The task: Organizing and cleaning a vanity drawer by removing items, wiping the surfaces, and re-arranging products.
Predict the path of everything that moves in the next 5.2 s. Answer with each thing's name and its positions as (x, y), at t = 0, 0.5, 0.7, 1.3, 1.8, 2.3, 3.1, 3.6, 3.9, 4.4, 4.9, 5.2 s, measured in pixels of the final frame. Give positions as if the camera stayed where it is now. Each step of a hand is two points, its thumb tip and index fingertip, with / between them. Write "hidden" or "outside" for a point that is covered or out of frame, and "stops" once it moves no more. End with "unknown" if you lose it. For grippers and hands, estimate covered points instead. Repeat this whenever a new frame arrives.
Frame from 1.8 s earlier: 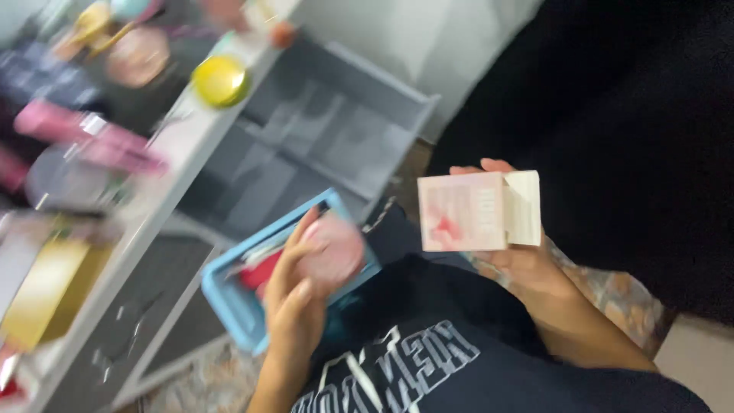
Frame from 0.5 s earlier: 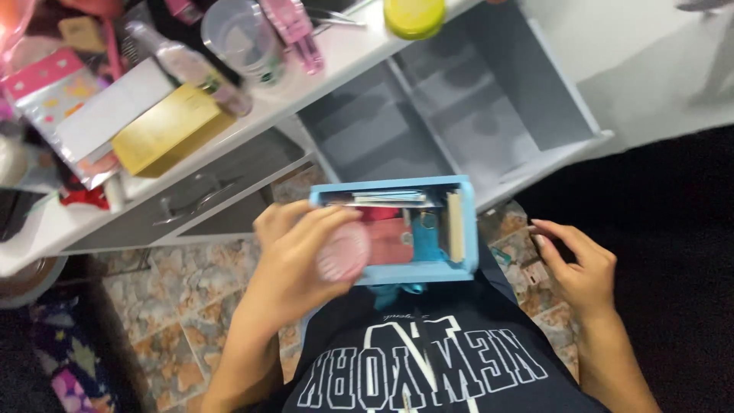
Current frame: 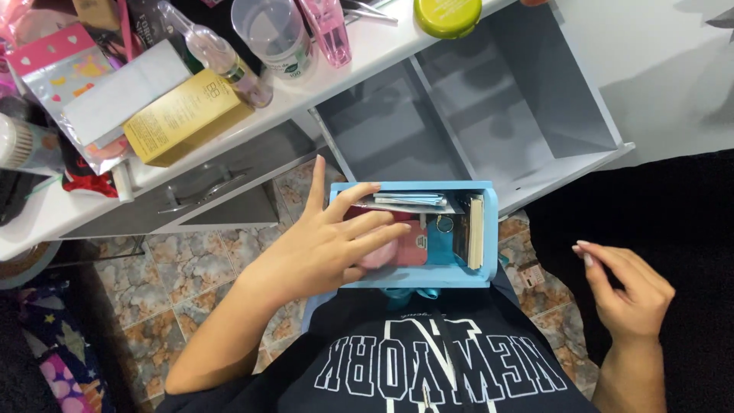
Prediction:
round green tin: (447, 13) (447, 13) (438, 15) (417, 243) (371, 243) (346, 234) (392, 243) (392, 243) (382, 232) (411, 252) (426, 244) (421, 246)
left hand: (359, 279)/(405, 228) (351, 267)/(385, 230) (352, 258)/(381, 228) (352, 238)/(370, 222) (327, 254)/(355, 210) (336, 253)/(343, 225) (368, 245)/(367, 227) (362, 233)/(370, 216) (361, 235)/(361, 223) (395, 261)/(406, 249) (388, 268)/(390, 263) (358, 250)/(374, 230)
right hand: (587, 250)/(585, 243) (467, 73)/(469, 10) (453, 52)/outside (425, 249)/(430, 212) (396, 240)/(388, 210) (394, 238)/(377, 220) (502, 240)/(509, 227) (458, 275)/(458, 252) (462, 258)/(458, 238) (488, 233)/(488, 220) (494, 240)/(496, 228) (490, 239)/(492, 227)

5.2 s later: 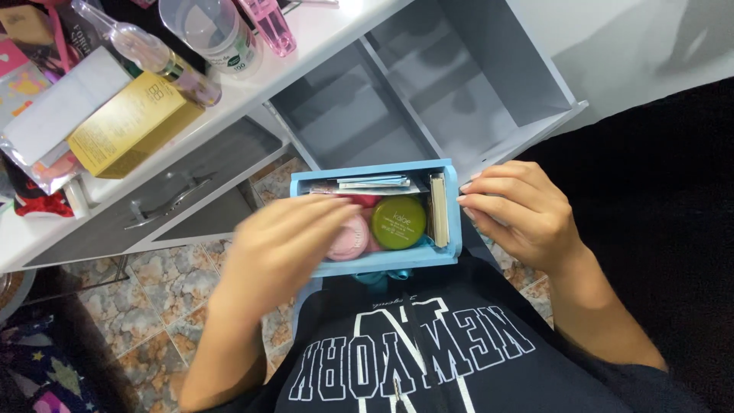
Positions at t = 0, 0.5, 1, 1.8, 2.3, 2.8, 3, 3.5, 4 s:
flat white packet: (64, 106) (64, 106) (64, 106) (88, 124) (288, 163) (398, 172) (389, 165) (379, 176) (360, 155)
left hand: (336, 234)/(349, 212) (246, 240)/(228, 221) (218, 257)/(204, 240) (50, 167)/(32, 144) (195, 210)/(204, 185) (350, 214)/(343, 135) (348, 201)/(340, 151) (336, 184)/(336, 177) (338, 177)/(326, 162)
right hand: (465, 208)/(466, 195) (454, 184)/(458, 165) (490, 159)/(498, 144) (467, 164)/(468, 155) (379, 212)/(366, 98) (438, 152)/(445, 138) (425, 158)/(428, 145) (420, 176)/(416, 167) (398, 169)/(397, 159)

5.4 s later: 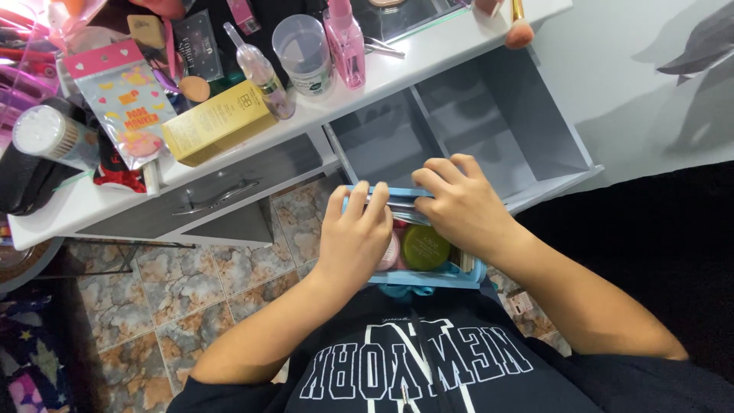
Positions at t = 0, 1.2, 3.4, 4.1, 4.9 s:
light blue storage box: (411, 239) (413, 237) (396, 245) (396, 245) (413, 242)
flat white packet: (401, 204) (403, 195) (386, 217) hidden hidden
left hand: (380, 220)/(377, 206) (392, 198)/(384, 191) (312, 262)/(303, 247) (262, 258)/(252, 246) (198, 171)/(180, 153)
right hand: (427, 208)/(423, 203) (428, 205)/(427, 188) outside (523, 305)/(516, 332) (427, 205)/(427, 188)

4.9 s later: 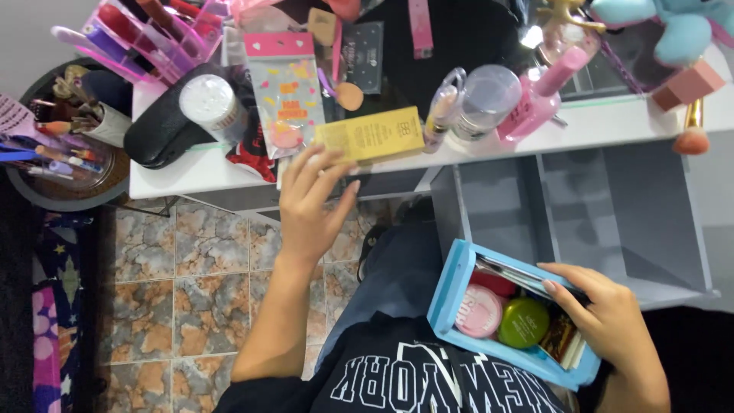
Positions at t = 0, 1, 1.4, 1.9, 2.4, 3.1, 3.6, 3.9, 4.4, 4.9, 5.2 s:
light blue storage box: (516, 314) (521, 313) (526, 310) (526, 312) (528, 312) (557, 325) stops
round yellow compact mirror: hidden hidden hidden hidden (345, 51) (503, 269) (546, 280) (553, 283) (663, 344) (644, 355) (612, 348)
flat dark packet with white lettering: (362, 57) (362, 57) (362, 57) (362, 57) (362, 57) (362, 57) (385, 45) (357, 16) (561, 296) (530, 273) (533, 272)
patterned pouch with pink top: (286, 94) (286, 94) (286, 94) (298, 114) (263, 85) (311, 107) stops
left hand: (354, 183)/(349, 164) (393, 173)/(375, 105) (352, 74)/(349, 52) (344, 90)/(348, 53) (333, 71)/(348, 34) (462, 252)/(479, 229) (386, 90)/(390, 7) outside (525, 271)/(546, 255) (488, 270)/(491, 266) (493, 272)/(494, 268)
right hand: (550, 286)/(548, 266) (554, 279)/(550, 266) (560, 275)/(555, 264) (558, 280)/(557, 267) (559, 279)/(558, 267) (522, 291)/(517, 249) (560, 285)/(551, 270) (569, 287)/(560, 270) (682, 353)/(671, 332) (649, 359)/(651, 346) (610, 354)/(614, 338)

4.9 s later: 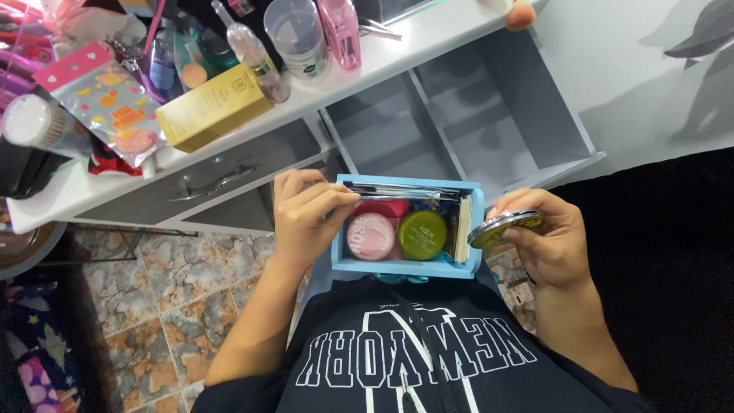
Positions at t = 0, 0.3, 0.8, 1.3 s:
round yellow compact mirror: (505, 228) (478, 232) (375, 210) (380, 220)
flat dark packet with white lettering: (390, 190) (391, 189) (375, 195) (390, 206)
left hand: (354, 202)/(351, 195) (357, 201)/(355, 197) (357, 202)/(356, 189) (358, 216)/(352, 191)
right hand: (509, 230)/(507, 218) (477, 238)/(477, 222) (383, 221)/(382, 204) (497, 208)/(505, 200)

